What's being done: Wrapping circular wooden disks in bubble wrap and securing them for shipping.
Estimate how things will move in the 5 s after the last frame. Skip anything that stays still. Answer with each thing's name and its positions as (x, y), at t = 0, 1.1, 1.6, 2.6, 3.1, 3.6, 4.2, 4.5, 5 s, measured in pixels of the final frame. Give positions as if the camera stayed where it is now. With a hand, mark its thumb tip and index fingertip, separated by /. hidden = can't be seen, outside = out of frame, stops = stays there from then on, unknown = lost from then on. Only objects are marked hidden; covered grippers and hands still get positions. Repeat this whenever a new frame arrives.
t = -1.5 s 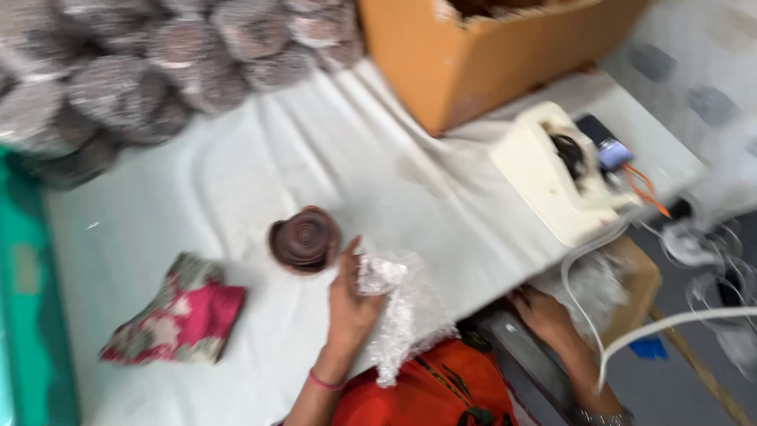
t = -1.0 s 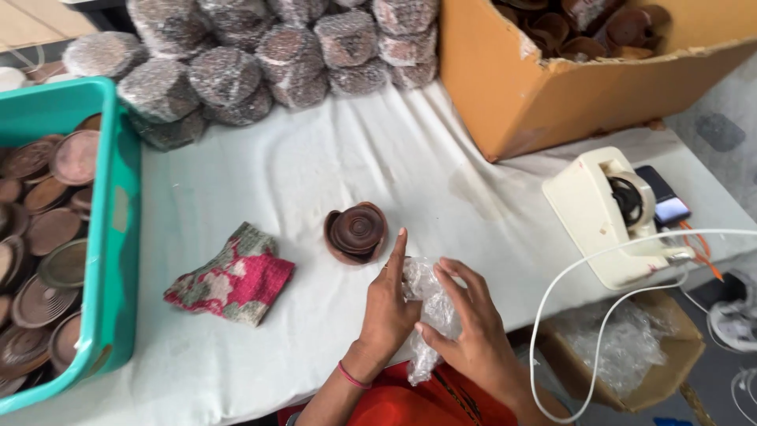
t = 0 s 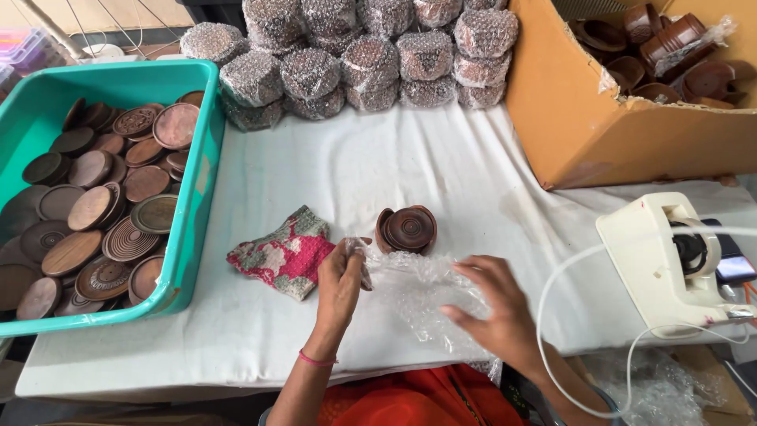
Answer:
clear bubble wrap sheet: (428, 302) (414, 318) (431, 322) (410, 305) (404, 316) (395, 311) (407, 302) (414, 303) (414, 301)
left hand: (358, 250)/(370, 247) (356, 292)/(360, 255) (406, 318)/(373, 253) (331, 248)/(341, 251) (348, 248)/(356, 249) (345, 250)/(354, 250) (373, 266)/(364, 249) (392, 290)/(365, 232) (394, 292)/(375, 244)
right hand: (448, 302)/(458, 266) (434, 277)/(429, 267) (422, 271)/(437, 280) (439, 287)/(440, 238) (399, 291)/(404, 271) (384, 288)/(393, 271) (417, 259)/(421, 261) (420, 258)/(422, 254) (416, 264)/(415, 258)

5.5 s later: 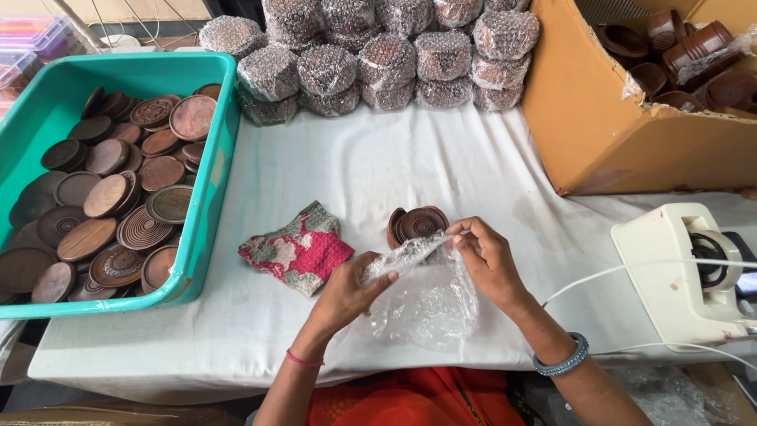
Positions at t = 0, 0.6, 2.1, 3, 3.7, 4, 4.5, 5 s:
clear bubble wrap sheet: (423, 290) (435, 284) (405, 229) (404, 230) (419, 228) (424, 229) (426, 224) (431, 217)
left hand: (399, 284)/(382, 262) (378, 252)/(373, 250) (325, 266)/(344, 254) (342, 262)/(352, 225) (438, 240)/(423, 200) (441, 245)/(420, 201) stops
right hand: (454, 238)/(452, 232) (471, 246)/(479, 242) (493, 245)/(472, 233) (437, 180)/(438, 181) (432, 185)/(432, 178) (472, 184)/(478, 184) (468, 204)/(473, 175) (477, 201)/(472, 173)

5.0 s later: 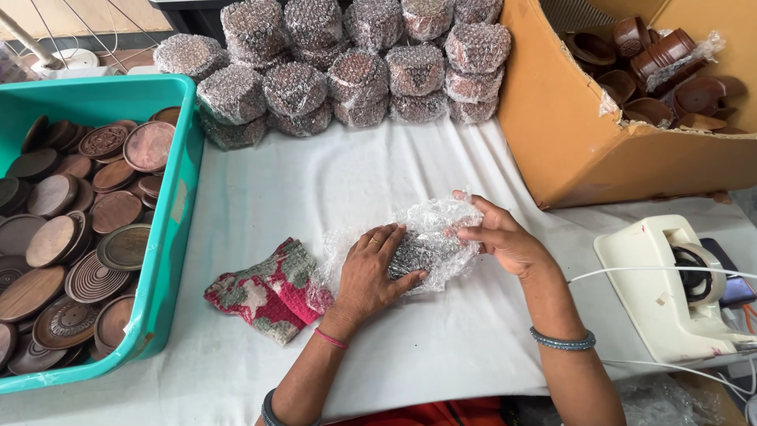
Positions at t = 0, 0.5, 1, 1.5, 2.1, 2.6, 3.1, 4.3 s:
clear bubble wrap sheet: (414, 246) (416, 250) (402, 255) (399, 260) (403, 260) (406, 255) (408, 268) (415, 258)
left hand: (428, 276)/(401, 228) (424, 273)/(403, 227) (424, 281)/(398, 219) (407, 309)/(379, 212) (398, 305)/(379, 215) (398, 296)/(367, 204) (392, 253)/(380, 232) (355, 231)/(354, 239)
right hand: (462, 228)/(454, 196) (471, 230)/(467, 223) (413, 247)/(411, 212) (413, 301)/(409, 214) (423, 307)/(412, 214) (421, 296)/(423, 201) (441, 224)/(436, 227) (456, 219)/(452, 218)

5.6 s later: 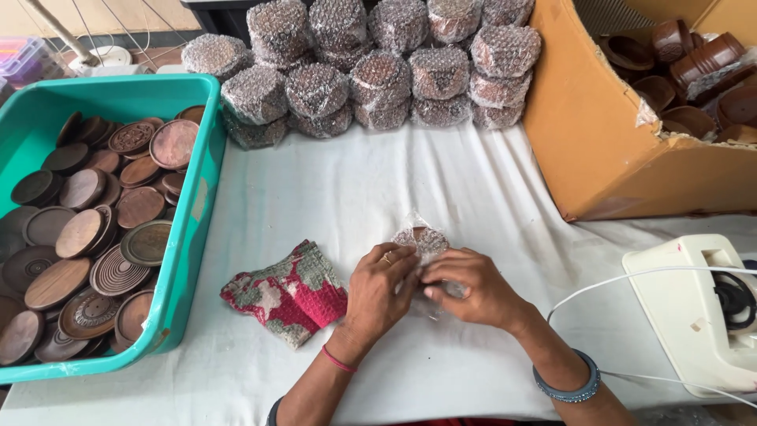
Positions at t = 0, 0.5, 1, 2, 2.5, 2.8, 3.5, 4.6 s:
clear bubble wrap sheet: (421, 260) (421, 266) (404, 277) (422, 262) (414, 270) (412, 270) (417, 265) (420, 272)
left hand: (414, 272)/(415, 258) (406, 297)/(408, 245) (358, 317)/(319, 264) (419, 287)/(425, 279) (407, 328)/(400, 286) (396, 341)/(366, 274) (408, 276)/(407, 269) (414, 271)/(427, 247)
right hand: (428, 293)/(425, 281) (433, 263)/(431, 253) (433, 258)/(431, 252) (438, 276)/(435, 261) (437, 283)/(420, 263) (436, 280)/(422, 259) (442, 287)/(420, 261) (445, 316)/(432, 273)

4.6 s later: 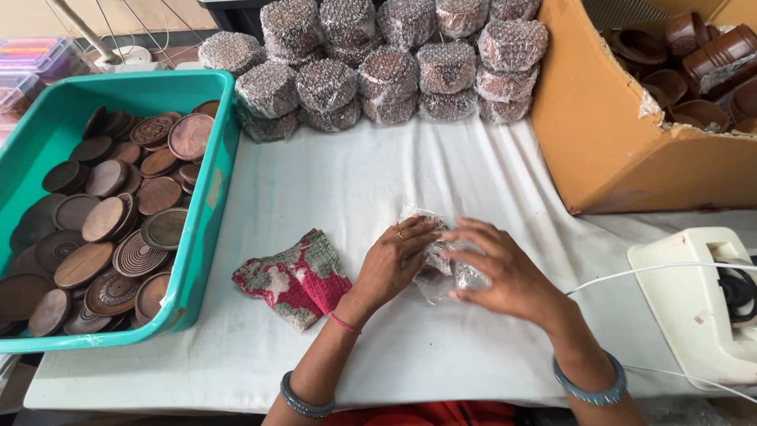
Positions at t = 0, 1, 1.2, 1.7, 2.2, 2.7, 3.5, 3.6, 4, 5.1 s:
clear bubble wrap sheet: (431, 256) (426, 246) (427, 245) (436, 241) (439, 240) (441, 248) (441, 257) (440, 261) stops
wooden coaster set in round holder: (423, 247) (423, 247) (423, 247) (423, 247) (423, 247) (439, 248) (441, 257) (440, 260) stops
left hand: (425, 255)/(438, 232) (427, 251)/(429, 221) (426, 280)/(424, 224) (432, 271)/(431, 224) (446, 264)/(430, 215) (441, 265)/(437, 225) (447, 275)/(429, 223) (449, 281)/(432, 228) (449, 269)/(432, 229) (449, 259)/(428, 214)
right hand: (454, 298)/(443, 256) (437, 254)/(434, 245) (439, 255)/(438, 246) (436, 250)/(436, 241) (436, 246)/(433, 227) (461, 261)/(457, 247) (452, 258)/(455, 205) (447, 262)/(443, 213) (445, 251)/(434, 228) (442, 239)/(446, 212)

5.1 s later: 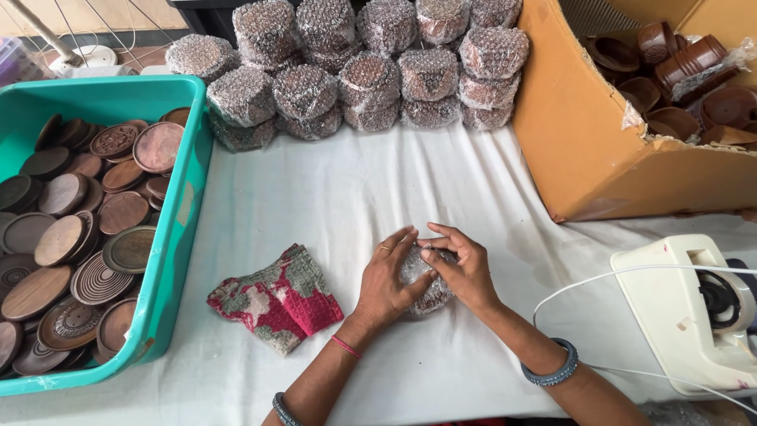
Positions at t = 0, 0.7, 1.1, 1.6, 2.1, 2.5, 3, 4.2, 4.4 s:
wooden coaster set in round holder: (423, 280) (426, 278) (424, 277) (412, 276) (418, 280) (415, 280) (421, 280) (415, 277) (410, 291)
left hand: (433, 274)/(410, 227) (434, 273)/(428, 240) (431, 271)/(429, 244) (419, 261)/(413, 239) (419, 302)/(412, 246) (417, 290)/(410, 250) (431, 318)/(411, 249) (429, 310)/(395, 242) (410, 328)/(410, 251)
right hand: (425, 252)/(429, 224) (431, 248)/(431, 227) (441, 239)/(434, 223) (398, 308)/(414, 230) (418, 322)/(414, 232) (413, 303)/(410, 238) (413, 289)/(410, 241) (407, 280)/(414, 254) (406, 284)/(413, 259)

